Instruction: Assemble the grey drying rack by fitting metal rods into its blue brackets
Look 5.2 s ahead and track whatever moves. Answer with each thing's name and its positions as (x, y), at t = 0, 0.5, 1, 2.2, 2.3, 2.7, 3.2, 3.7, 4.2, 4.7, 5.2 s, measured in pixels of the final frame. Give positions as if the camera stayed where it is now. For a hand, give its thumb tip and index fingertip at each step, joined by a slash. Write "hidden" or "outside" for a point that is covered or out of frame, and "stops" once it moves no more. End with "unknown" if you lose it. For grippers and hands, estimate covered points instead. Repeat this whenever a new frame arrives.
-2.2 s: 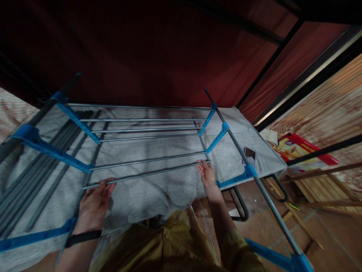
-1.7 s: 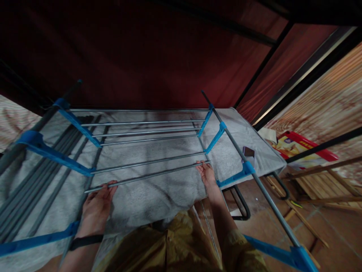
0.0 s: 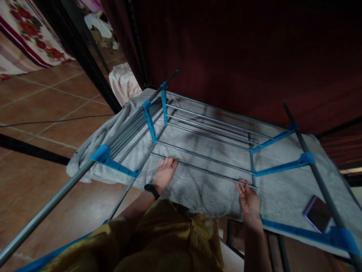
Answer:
left hand: (173, 166)/(178, 161) (174, 166)/(177, 164) (167, 163)/(171, 159) (158, 155)/(153, 149) (158, 154)/(152, 148) (159, 154)/(154, 153) (164, 157)/(161, 154) (167, 159)/(165, 157) stops

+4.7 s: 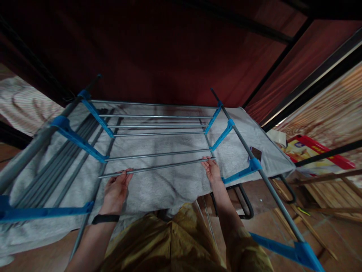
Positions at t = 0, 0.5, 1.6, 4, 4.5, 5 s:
grey metal rod: (162, 166) (161, 166) (161, 166) (163, 158) stops
right hand: (208, 159)/(209, 159) (207, 158)/(209, 160) (207, 159)/(210, 161) (207, 145)/(208, 146) stops

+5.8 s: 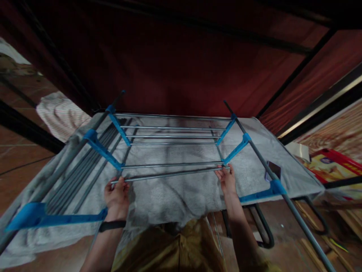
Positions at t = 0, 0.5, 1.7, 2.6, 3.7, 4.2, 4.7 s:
grey metal rod: (173, 174) (176, 177) (178, 177) (178, 178) (179, 178) (180, 180) (175, 178)
left hand: (124, 180)/(116, 180) (130, 179)/(118, 178) (131, 178)/(122, 176) (129, 183)/(128, 175) (129, 186)/(135, 180) stops
right hand: (223, 168)/(227, 166) (223, 174)/(228, 171) (223, 176)/(230, 171) (224, 176)/(230, 174) (224, 177)/(230, 173) (225, 175)/(230, 174) (225, 173)/(229, 172)

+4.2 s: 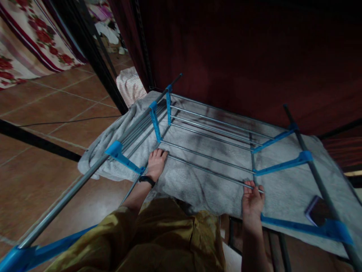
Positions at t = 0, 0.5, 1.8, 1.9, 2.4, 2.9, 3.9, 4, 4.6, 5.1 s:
grey metal rod: (205, 170) (202, 166) (205, 160) (205, 160) (205, 159) (206, 156) (206, 151) (206, 151) (206, 147) (208, 145)
left hand: (164, 157)/(168, 154) (163, 157)/(166, 153) (161, 159)/(163, 154) (161, 159)/(163, 154) (161, 158)/(164, 152) (163, 151)/(164, 146) (161, 138)/(154, 135) (161, 137)/(154, 135) (162, 130)/(158, 133) (164, 125)/(159, 129)
right hand: (254, 186)/(260, 187) (255, 183)/(260, 184) (259, 164)/(257, 165) (258, 163)/(257, 164) (258, 163)/(257, 164) (258, 163)/(258, 165) (258, 166)/(256, 166) (258, 166)/(255, 166) (226, 159)/(223, 155) (206, 149)/(202, 142)

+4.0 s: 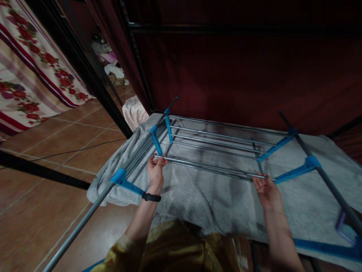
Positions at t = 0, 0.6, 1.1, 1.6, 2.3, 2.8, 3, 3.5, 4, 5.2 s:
grey metal rod: (209, 166) (208, 163) stops
left hand: (164, 157)/(157, 156) (163, 151)/(160, 154) (165, 147)/(161, 150) (163, 147)/(154, 142) (162, 146)/(159, 143) (163, 146)/(160, 143) unknown
right hand: (267, 176)/(264, 176) (230, 174)/(226, 169) (209, 164)/(204, 158) (211, 164)/(203, 157) (212, 165)/(203, 158) (205, 164)/(201, 157) (191, 160)/(185, 153) (167, 150)/(159, 146) (162, 150)/(159, 146) (165, 151)/(160, 151)

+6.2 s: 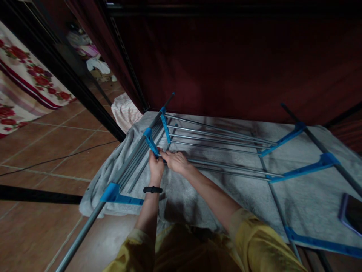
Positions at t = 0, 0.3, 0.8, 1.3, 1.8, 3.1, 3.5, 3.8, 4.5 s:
grey metal rod: (219, 129) (219, 129) (219, 129) (219, 129) (219, 129) (222, 120) stops
left hand: (162, 157)/(160, 151) (162, 159)/(160, 152) (162, 159)/(161, 152) (162, 159)/(161, 152) (170, 161)/(169, 149) (214, 126)/(223, 122) stops
right hand: (167, 158)/(161, 156) (167, 159)/(161, 157) (166, 160)/(161, 159) (164, 160)/(162, 159) (193, 151)/(188, 146) (282, 136)/(288, 129) stops

